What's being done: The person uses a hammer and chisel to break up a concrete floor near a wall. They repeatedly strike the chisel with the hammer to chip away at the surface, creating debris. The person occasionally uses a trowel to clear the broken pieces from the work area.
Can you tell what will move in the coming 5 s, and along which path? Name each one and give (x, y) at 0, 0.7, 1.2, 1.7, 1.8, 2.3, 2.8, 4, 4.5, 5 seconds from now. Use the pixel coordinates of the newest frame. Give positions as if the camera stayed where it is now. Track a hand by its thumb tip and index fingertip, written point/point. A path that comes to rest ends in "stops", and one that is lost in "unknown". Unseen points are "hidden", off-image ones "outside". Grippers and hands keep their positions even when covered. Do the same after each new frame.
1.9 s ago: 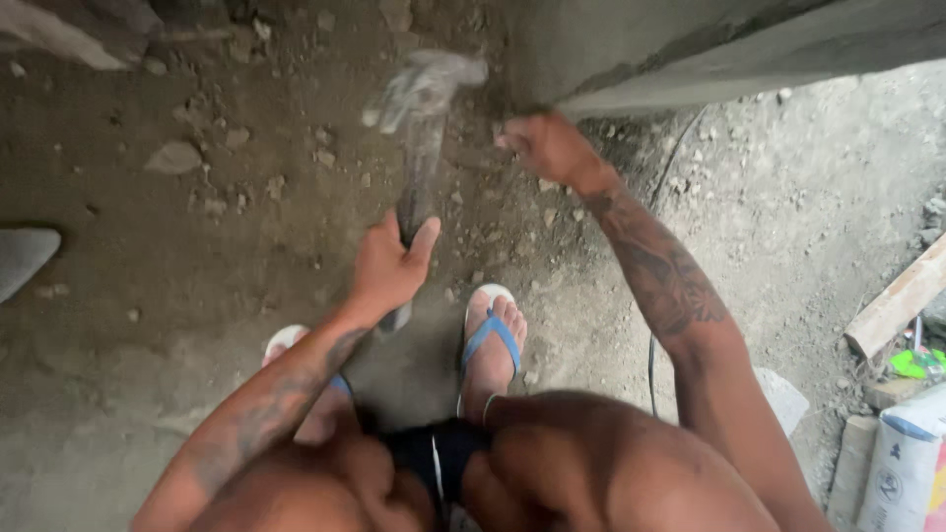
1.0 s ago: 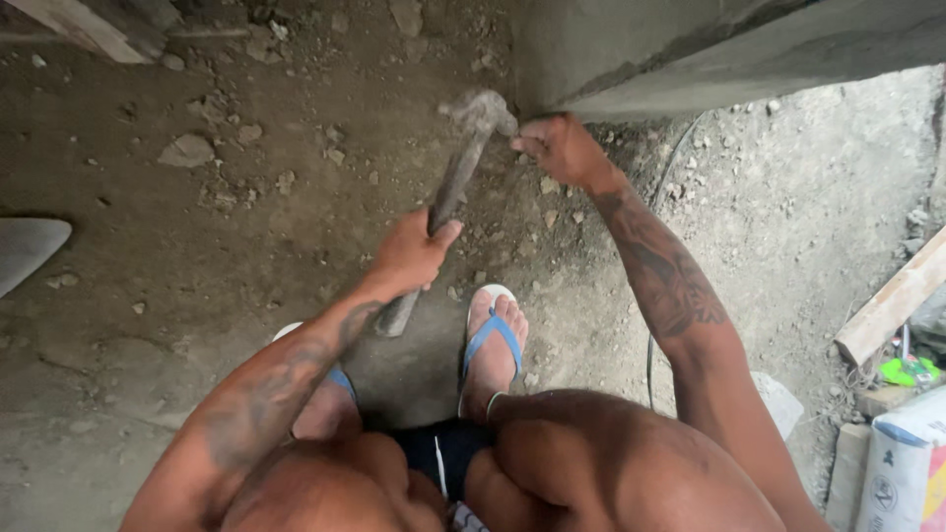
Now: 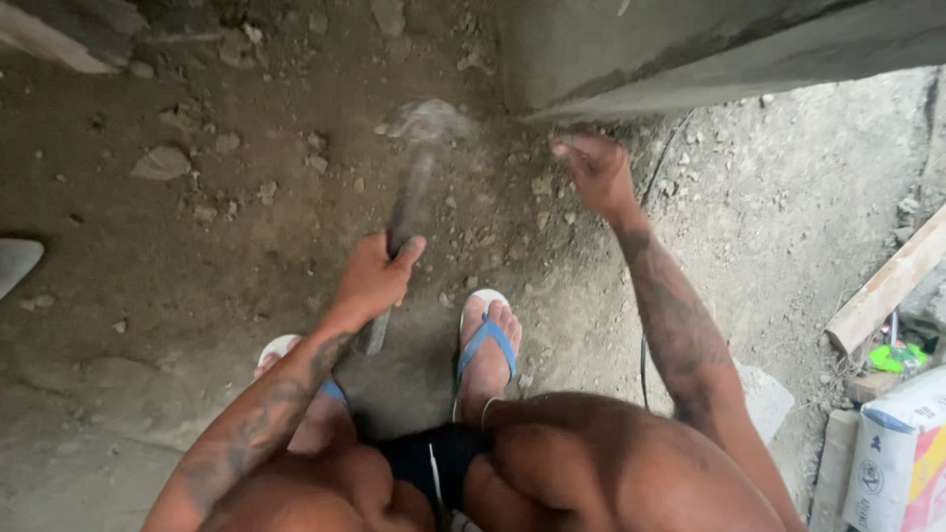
claw hammer: (411, 199) (419, 189) (422, 176) (411, 191) (412, 196) (405, 173) (424, 203) (417, 192) (426, 207) (392, 204)
thin nail-like chisel: (559, 137) (501, 123) (506, 116) (494, 119) (494, 129) (497, 121) (509, 128) (498, 124) hidden hidden
left hand: (417, 236)/(410, 271) (421, 222)/(408, 255) (424, 212)/(410, 241) (420, 214)/(412, 249) (422, 215)/(411, 249) (420, 207)/(414, 245) (429, 214)/(424, 246) (429, 211)/(420, 248) (430, 229)/(415, 265) (399, 234)/(391, 271)
right hand: (559, 142)/(553, 151) (502, 121)/(509, 132) (495, 127)/(500, 139) (489, 124)/(502, 139) (491, 124)/(508, 143) (500, 125)/(498, 129) (503, 127)/(499, 122) (508, 126)/(501, 118) (560, 154)/(566, 158) (502, 182)/(494, 178)

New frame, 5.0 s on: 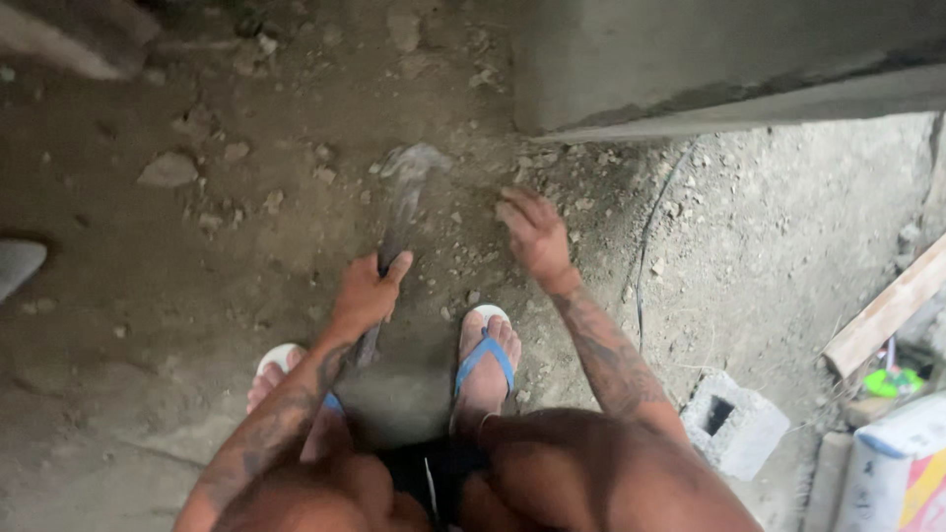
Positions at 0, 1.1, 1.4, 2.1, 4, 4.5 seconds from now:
claw hammer: (398, 229) (399, 226) (397, 223) (395, 228) (430, 275) (430, 275)
trowel with wooden handle: (15, 266) (15, 266) (15, 266) (15, 266) (52, 256) (405, 172)
left hand: (403, 258)/(393, 294) (408, 259)/(392, 293) (405, 255)/(391, 294) (402, 255)/(388, 296) outside (383, 231)/(347, 247)
right hand: (508, 211)/(500, 206) (530, 181)/(531, 167) (526, 168)/(553, 174) (577, 203)/(575, 215) (449, 281)/(458, 280) (327, 217)/(339, 179)

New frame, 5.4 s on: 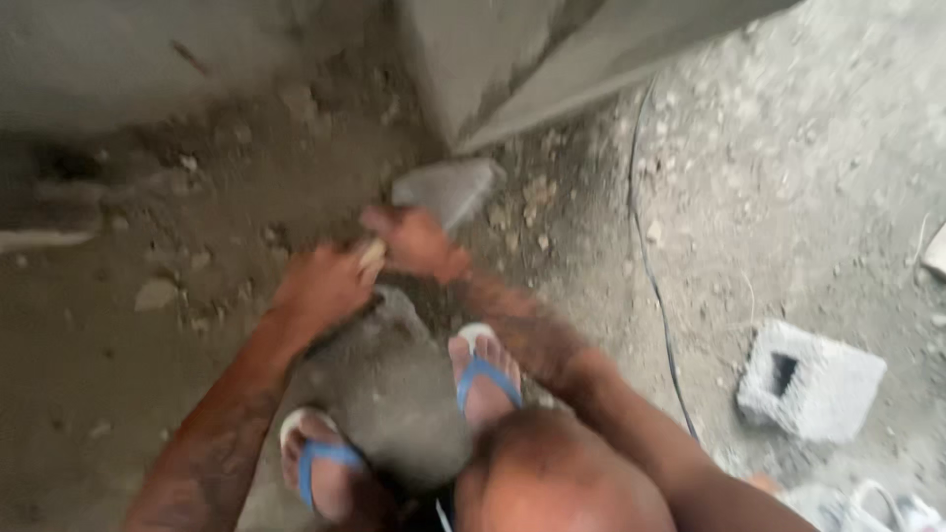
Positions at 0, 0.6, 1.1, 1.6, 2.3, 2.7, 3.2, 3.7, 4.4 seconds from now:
claw hammer: (347, 325) (347, 325) (347, 325) (347, 325) (299, 308) (288, 170) (344, 141) (359, 168) (339, 152)
trowel with wooden handle: (432, 199) (528, 229) (334, 284) (195, 379) (220, 397) stops
left hand: (376, 272)/(365, 256) (452, 261)/(440, 260) (288, 375)/(272, 359) (271, 412)/(233, 400) (290, 358)/(271, 327) (278, 213)/(248, 151) (294, 202)/(305, 158) (299, 204)/(304, 195) (305, 224)/(302, 168)
right hand: (370, 246)/(372, 224) (438, 261)/(445, 238) (467, 230)/(467, 226) (434, 223)/(420, 217) (401, 168)/(397, 170) (406, 175)/(398, 175) (408, 179)/(395, 183) (404, 190)/(393, 199) (397, 189)/(387, 192)

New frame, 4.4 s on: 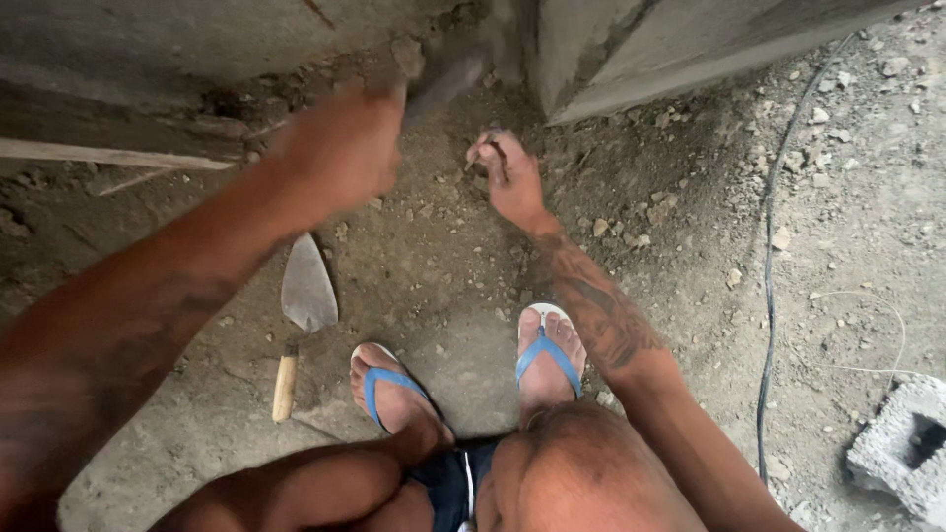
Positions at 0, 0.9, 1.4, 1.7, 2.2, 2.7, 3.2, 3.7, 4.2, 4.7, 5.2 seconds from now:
claw hammer: (426, 98) (411, 101) (424, 147) (410, 167) (401, 140) (402, 170) (423, 158) (402, 143) (427, 170) (416, 149) (419, 152)
thin nail-like chisel: (475, 158) (450, 161) (442, 174) (437, 180) (441, 171) (438, 184) (435, 178) (434, 179) (438, 183) (433, 177) (462, 160)
left hand: (387, 168)/(392, 112) (358, 151)/(359, 126) (362, 180)/(364, 173) (361, 188)/(369, 167) (344, 188)/(346, 131) (346, 210)/(351, 188) (355, 194)/(367, 172) (341, 194)/(344, 167) (356, 204)/(365, 186) (342, 195)/(351, 181) (342, 194)/(350, 177)
right hand: (484, 146)/(474, 149) (461, 155)/(455, 146) (444, 153)/(455, 171) (434, 166)/(457, 191) (433, 166)/(448, 190) (436, 172)/(450, 190) (437, 166)/(447, 185) (438, 166)/(457, 190) (438, 168)/(463, 196) (434, 164)/(440, 179) (477, 168)/(473, 166)

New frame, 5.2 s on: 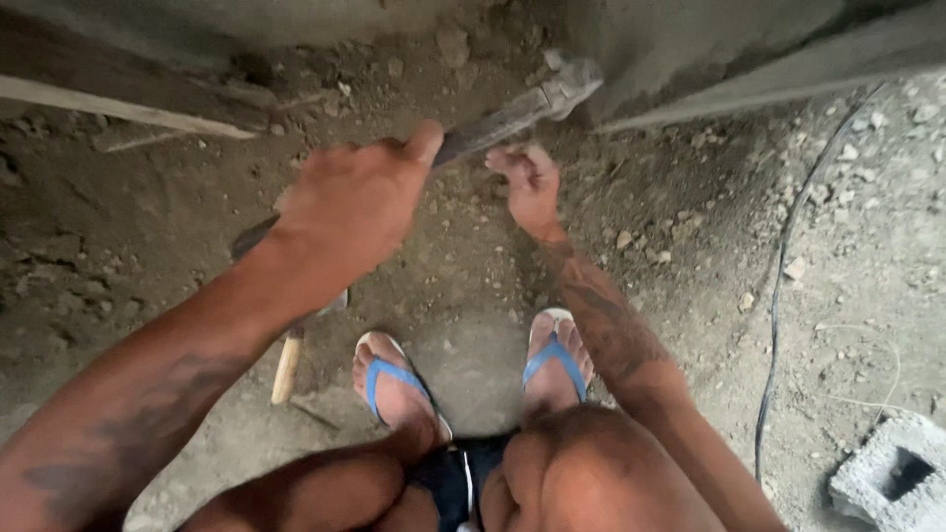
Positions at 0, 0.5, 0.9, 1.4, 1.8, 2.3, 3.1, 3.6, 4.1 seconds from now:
claw hammer: (455, 143) (335, 222) (332, 254) (350, 216) (383, 181) (366, 172) (360, 185) (377, 193) (360, 199)
thin nail-like chisel: (500, 157) (491, 160) (485, 162) (478, 165) (482, 174) (475, 181) (477, 173) (457, 165) (470, 173)
left hand: (395, 182)/(404, 164) (281, 260)/(306, 212) (320, 304)/(319, 270) (332, 248)/(340, 215) (371, 213)/(367, 192) (353, 207)/(352, 187) (359, 235)/(351, 198) (372, 232)/(369, 211) (365, 237)/(351, 217)
right hand: (515, 167)/(509, 164) (453, 282)/(445, 265) (459, 215)/(480, 222) (470, 151)/(493, 168) (469, 159)/(492, 172) (465, 174)/(476, 187) (466, 174)/(470, 182) (461, 167)/(485, 182) (477, 186)/(474, 180)

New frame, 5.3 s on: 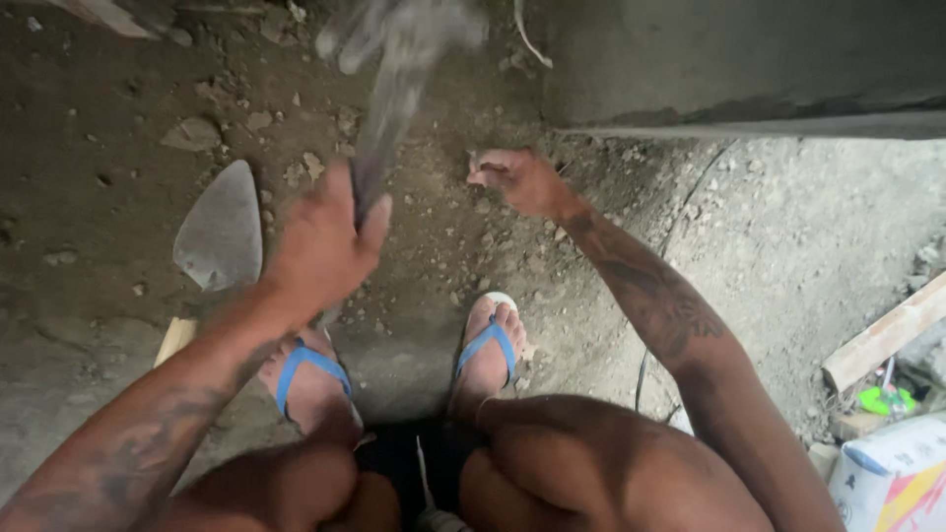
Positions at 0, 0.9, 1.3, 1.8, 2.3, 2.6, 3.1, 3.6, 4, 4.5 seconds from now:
claw hammer: (377, 140) (355, 133) (358, 151) (396, 212) (403, 214) (423, 234) (420, 238) (415, 215) (417, 227) (420, 222)
thin nail-like chisel: (475, 166) (507, 190) (502, 179) (496, 185) (504, 188) stops
left hand: (387, 211)/(358, 207) (363, 182)/(331, 171) (363, 199)/(329, 165) (392, 255)/(370, 231) (405, 253)/(378, 221) (418, 264)/(401, 252) (426, 268)/(400, 254) (420, 257)/(388, 222) (416, 264)/(393, 235) (421, 259)/(394, 224)
right hand: (479, 167)/(473, 169) (503, 179)/(493, 185) (496, 160)/(494, 178) (481, 185)/(498, 196) (492, 191)/(488, 189) (493, 193)/(489, 190) (490, 191)/(509, 209) (500, 198)/(495, 194) stops

